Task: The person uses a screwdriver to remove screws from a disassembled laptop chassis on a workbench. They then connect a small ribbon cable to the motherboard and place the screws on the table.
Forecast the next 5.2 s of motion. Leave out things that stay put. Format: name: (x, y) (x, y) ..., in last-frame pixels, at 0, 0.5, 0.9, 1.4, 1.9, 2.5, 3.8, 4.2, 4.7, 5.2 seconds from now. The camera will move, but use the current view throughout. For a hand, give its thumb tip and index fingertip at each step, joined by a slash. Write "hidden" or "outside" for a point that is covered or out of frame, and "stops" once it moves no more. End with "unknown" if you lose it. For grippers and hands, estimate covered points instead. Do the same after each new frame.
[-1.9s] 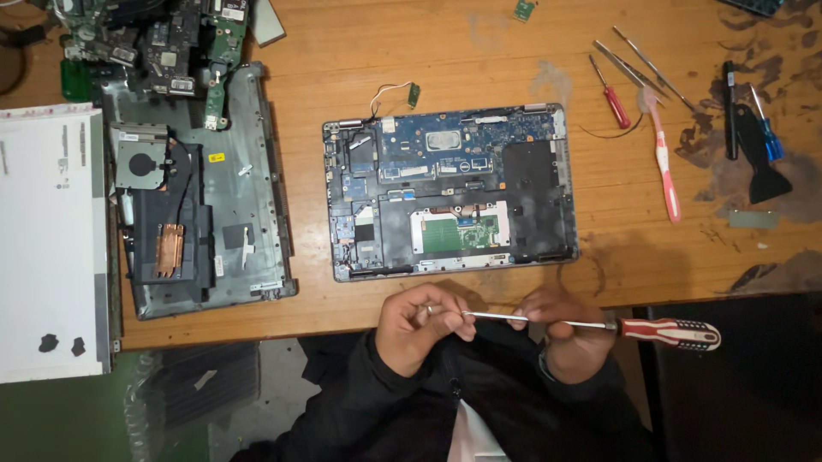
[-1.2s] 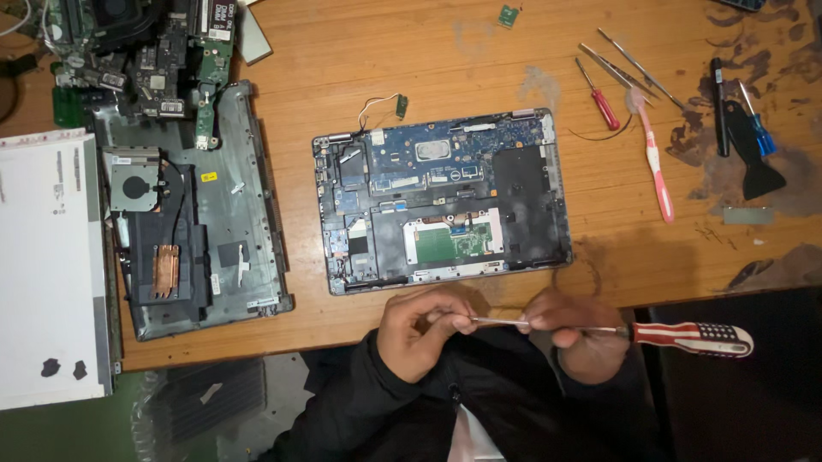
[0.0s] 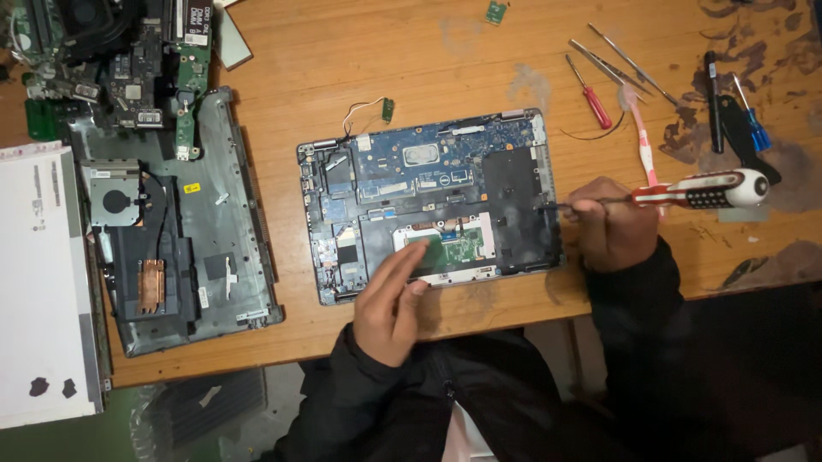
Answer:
American flag handled screwdriver: (638, 198) (595, 171) (599, 164) (598, 157) (612, 179) (616, 186) (667, 302) (630, 317) (642, 363) (633, 328)
left hand: (422, 279)/(420, 246) (485, 237)/(489, 216) (550, 200)/(556, 178) (561, 196)/(563, 170) (540, 199)/(570, 186) (249, 142)/(248, 136) (427, 314)/(433, 307) (457, 322)/(460, 316) (469, 318)/(473, 314) (457, 318)/(459, 310)
right hand: (581, 194)/(574, 209) (537, 204)/(563, 195) (528, 191)/(578, 195) (578, 180)/(581, 169) (568, 190)/(592, 188) (566, 196)/(577, 205) (562, 295)/(557, 287) (535, 326)/(530, 316) (528, 337)/(531, 329) (527, 330)/(524, 313)

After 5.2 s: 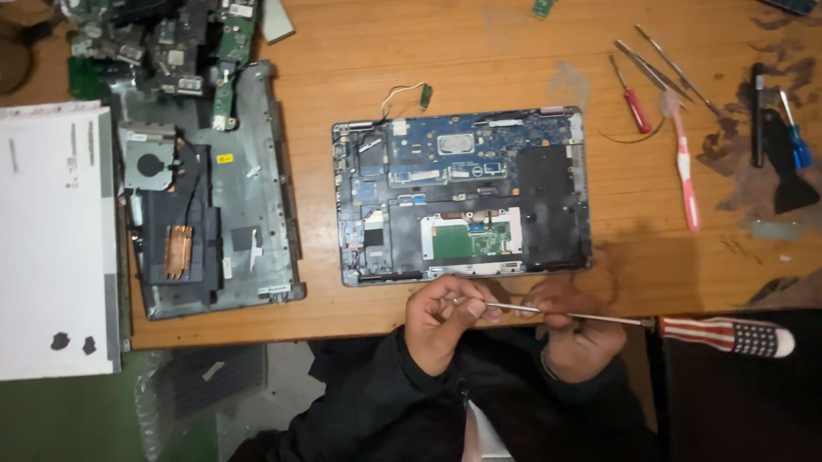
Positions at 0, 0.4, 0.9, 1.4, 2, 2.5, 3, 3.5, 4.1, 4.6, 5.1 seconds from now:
American flag handled screwdriver: (656, 325) (635, 307) (527, 220) (361, 206) (324, 248) (336, 275) (317, 285) (315, 301) (500, 289) stops
left hand: (477, 304)/(479, 297) (467, 306)/(471, 303) (341, 286)/(350, 262) (294, 290)/(298, 276) (339, 272)/(336, 262) (332, 284)/(336, 268) (335, 280)/(332, 271) (332, 286)/(336, 267) (262, 136)/(261, 130) (266, 119)/(266, 117) (271, 119)/(269, 116)
right hand: (550, 318)/(547, 303) (529, 300)/(530, 301) (441, 259)/(437, 262) (347, 258)/(345, 250) (332, 288)/(348, 260) (334, 288)/(338, 262) (344, 283)/(341, 268) (335, 286)/(335, 278) (460, 281)/(480, 282) stops

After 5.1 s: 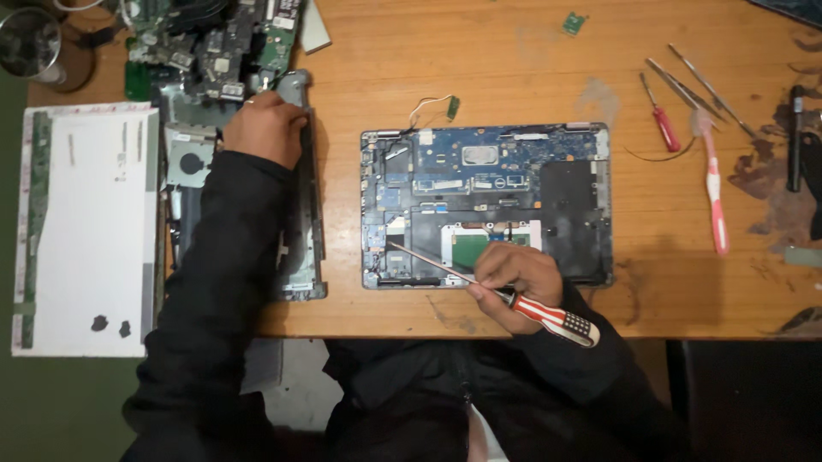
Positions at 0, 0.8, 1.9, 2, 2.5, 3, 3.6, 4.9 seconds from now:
American flag handled screwdriver: (511, 299) (511, 299) (546, 313) (547, 315) (549, 319) (558, 319) (553, 310) (440, 58)
left hand: (301, 119)/(300, 117) (285, 108)/(277, 105) (401, 299)/(404, 286) (403, 300)/(404, 288) (406, 301)/(406, 296) (410, 311)/(406, 296) (407, 303)/(403, 297) (317, 328)/(313, 297)
right hand: (473, 285)/(493, 285) (472, 283)/(486, 279) (509, 319)/(502, 305) (510, 321)/(500, 307) (511, 325)/(500, 310) (519, 326)/(505, 310) (516, 324)/(505, 308) (403, 87)/(416, 98)

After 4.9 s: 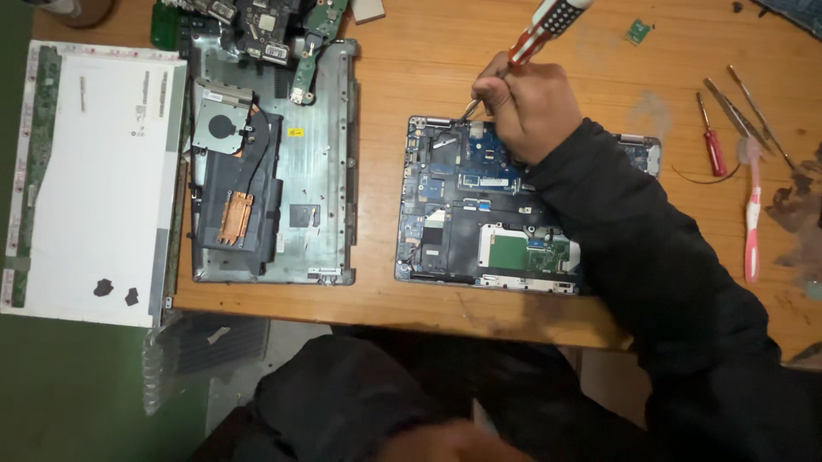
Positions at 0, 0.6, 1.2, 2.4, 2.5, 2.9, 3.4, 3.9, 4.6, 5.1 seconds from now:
American flag handled screwdriver: (520, 54) (503, 42) (499, 47) (490, 48) (483, 53) (487, 57) (477, 48) (465, 48) (464, 58) (698, 123)
left hand: (415, 351)/(414, 317) (445, 307)/(444, 279) (465, 291)/(462, 267) (483, 229)/(479, 207) (446, 142)/(440, 125) (438, 102)/(449, 94) (452, 107)/(462, 100) (447, 105)/(454, 94) (443, 115)/(464, 90) (306, 97)/(308, 93)
right hand: (477, 80)/(482, 93) (468, 78)/(476, 85) (465, 88)/(472, 96) (462, 92)/(465, 89) (458, 97)/(465, 95) (445, 107)/(485, 98) (460, 112)/(465, 67) (458, 99)/(467, 71) (463, 94)/(472, 81) (659, 111)/(672, 105)

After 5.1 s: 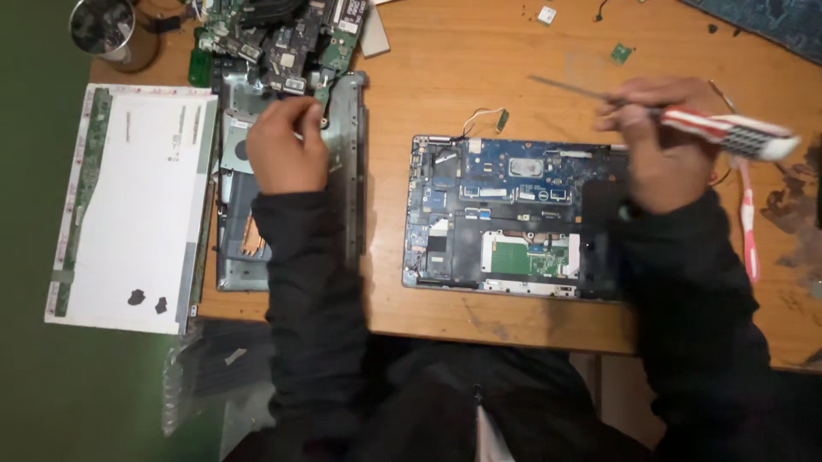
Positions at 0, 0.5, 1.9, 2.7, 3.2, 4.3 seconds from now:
American flag handled screwdriver: (665, 115) (719, 136) (603, 312) (637, 269) (623, 223) (518, 177)
left hand: (317, 109)/(318, 106) (348, 109)/(347, 109) (446, 292)/(449, 282) (478, 274)/(489, 265) (435, 255)/(447, 224) (482, 218)/(488, 208)
right hand: (630, 107)/(641, 101) (685, 123)/(696, 126) (573, 309)/(574, 303) (575, 273)/(560, 269) (566, 220)/(557, 220) (508, 213)/(495, 210)

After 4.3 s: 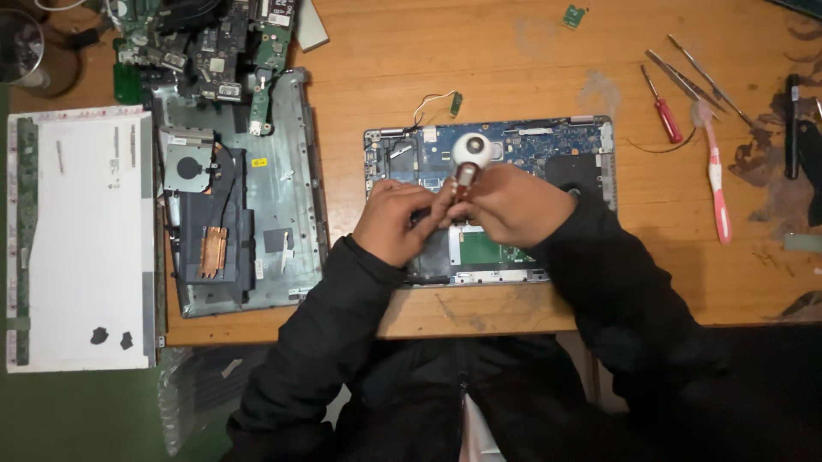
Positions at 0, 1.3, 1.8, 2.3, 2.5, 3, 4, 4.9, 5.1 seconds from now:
American flag handled screwdriver: (466, 173) (438, 201) (438, 211) (455, 197) (569, 200) (566, 277) (592, 318) (635, 303) (642, 298)
left hand: (439, 219)/(443, 207) (422, 220)/(446, 213) (417, 228)/(447, 216) (398, 215)/(405, 190) (260, 158)/(263, 147) (292, 124)/(293, 126) (429, 288)/(436, 279) (463, 294)/(473, 288) (477, 289)/(483, 274)
right hand: (459, 214)/(446, 212) (456, 217)/(445, 201) (460, 220)/(456, 211) (451, 223)/(448, 206) (502, 215)/(515, 210) (517, 251)/(533, 249) (540, 319)/(528, 308) (585, 314)/(560, 300) (599, 303)/(572, 294)

